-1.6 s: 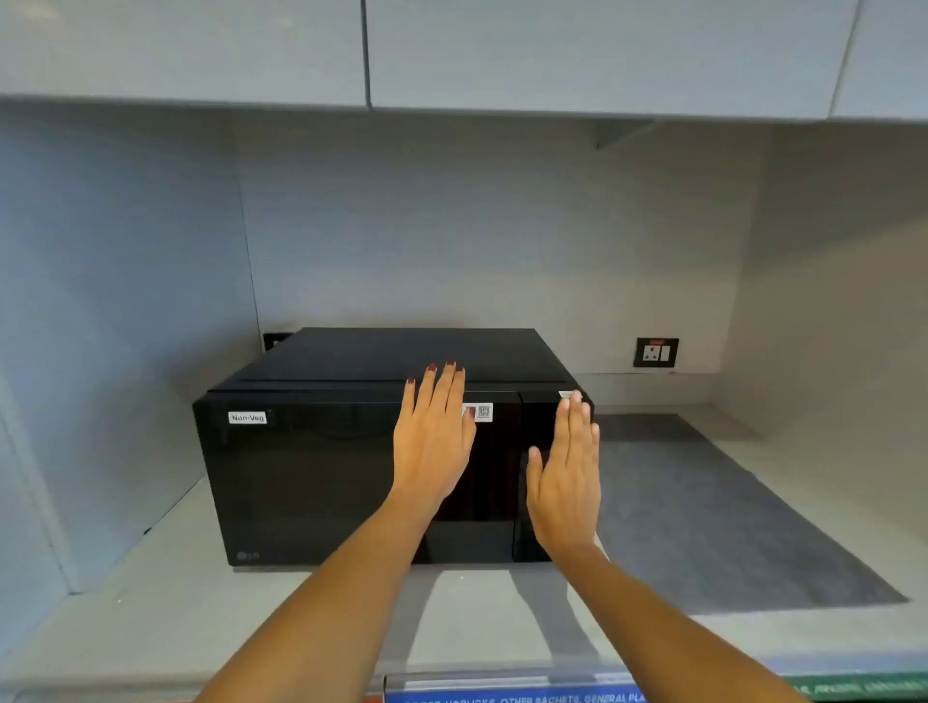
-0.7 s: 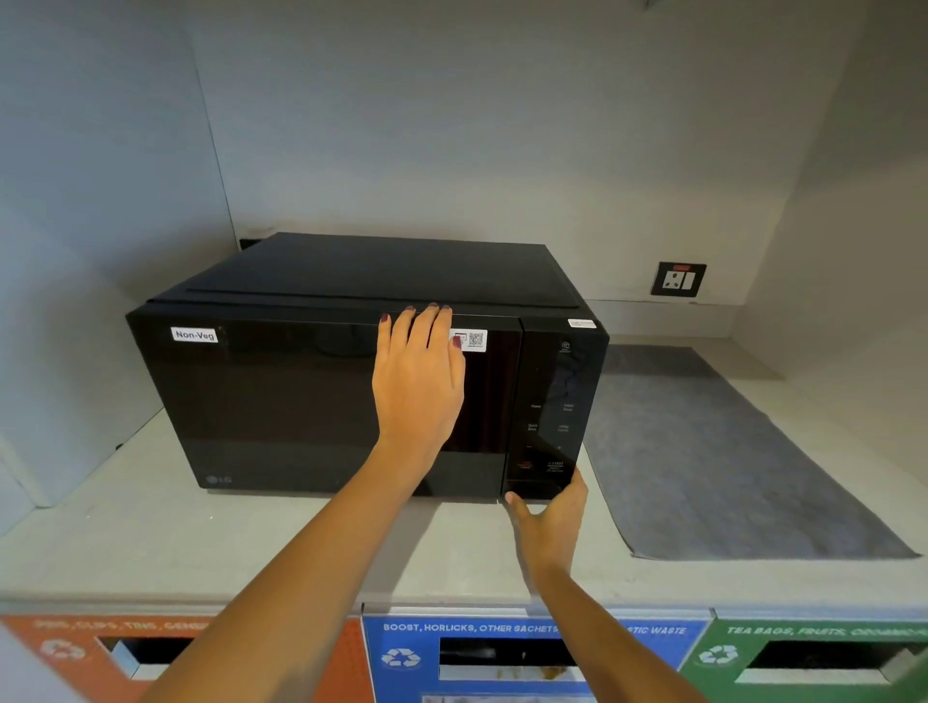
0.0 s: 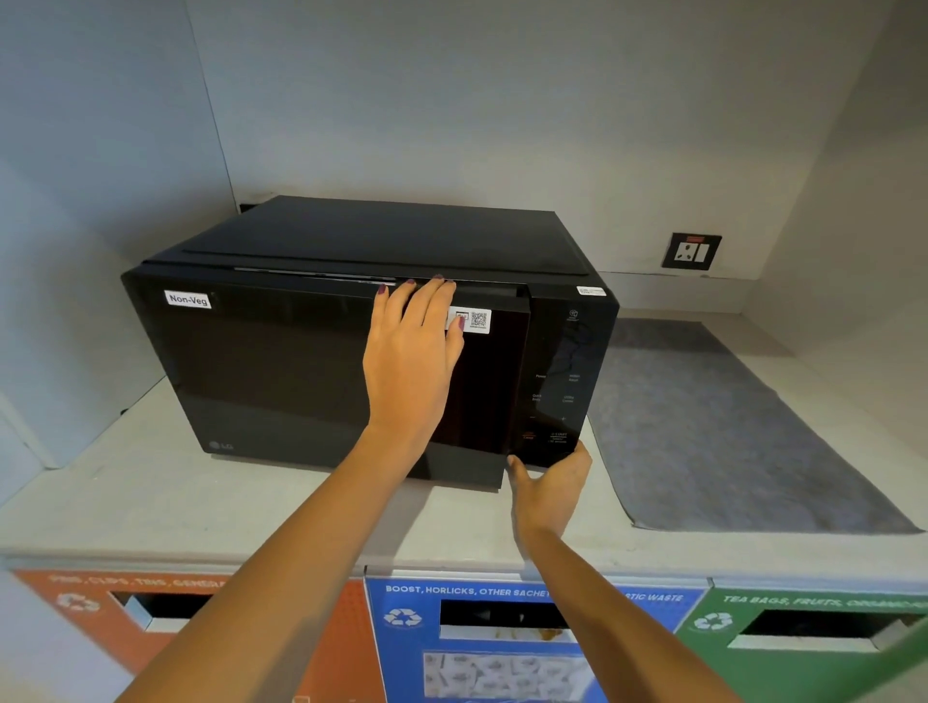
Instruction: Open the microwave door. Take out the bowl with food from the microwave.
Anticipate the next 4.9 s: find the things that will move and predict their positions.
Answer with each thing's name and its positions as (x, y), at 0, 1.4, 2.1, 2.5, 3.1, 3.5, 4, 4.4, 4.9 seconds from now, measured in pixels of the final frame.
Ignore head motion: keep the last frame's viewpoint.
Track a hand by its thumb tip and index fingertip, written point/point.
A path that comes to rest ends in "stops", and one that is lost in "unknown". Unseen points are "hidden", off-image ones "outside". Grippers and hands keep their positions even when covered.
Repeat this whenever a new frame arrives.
black microwave door: (334, 380) (256, 527) (84, 488) (79, 493) (111, 436) stops
left hand: (453, 319)/(441, 287) (202, 493)/(223, 458) outside outside (207, 462)/(180, 405) (328, 412)/(311, 361) (364, 370)/(342, 321) (369, 369)/(355, 323) (363, 369)/(351, 329)
right hand: (511, 449)/(568, 439) (190, 404)/(155, 379) outside outside (328, 423)/(315, 390) (387, 397)/(401, 355) (377, 365)/(401, 322) (375, 364)/(395, 325) (372, 370)/(396, 333)

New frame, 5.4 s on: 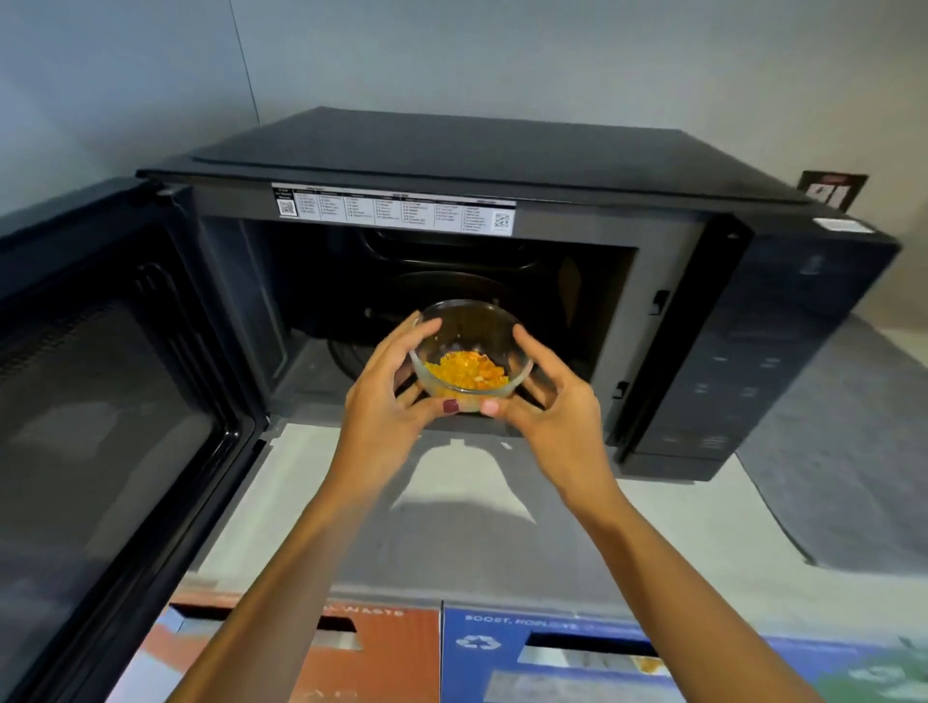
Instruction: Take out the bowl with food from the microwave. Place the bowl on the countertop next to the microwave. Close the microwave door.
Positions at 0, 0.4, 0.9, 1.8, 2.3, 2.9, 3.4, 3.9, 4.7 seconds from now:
small glass bowl with food: (470, 357) (597, 446) (893, 514) (915, 398) (874, 381) (888, 380) (884, 387) stops
left hand: (461, 400)/(440, 323) (571, 489)/(547, 390) (840, 562)/(831, 433) (891, 427)/(856, 347) (857, 402)/(825, 340) (852, 397)/(840, 338) (907, 409)/outside (684, 419)/(711, 415) unknown
right hand: (479, 408)/(516, 329) (595, 502)/(644, 415) (861, 596)/outside outside (896, 416)/(914, 378) (925, 415)/outside outside (848, 452)/(859, 366) unknown

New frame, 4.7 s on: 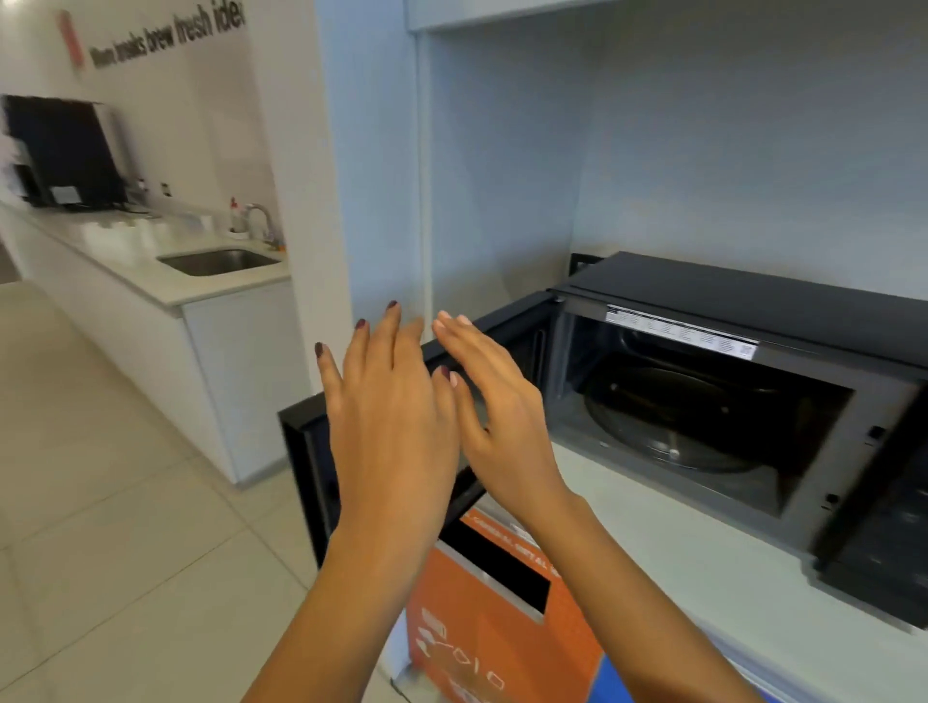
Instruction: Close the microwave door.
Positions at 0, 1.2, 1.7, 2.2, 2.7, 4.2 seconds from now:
black microwave door: (450, 420) (568, 494) (609, 466) (640, 444) (634, 424) (630, 426)
left hand: (435, 359)/(412, 306) (610, 412)/(616, 406) (728, 444)/(721, 371) (736, 404)/(757, 339) (760, 370)/(764, 325) (740, 361)/(761, 322)
right hand: (455, 373)/(443, 324) (615, 392)/(595, 394) (759, 441)/(749, 398) (861, 408)/(867, 373) (844, 401)/(880, 350) (843, 409)/(871, 367)

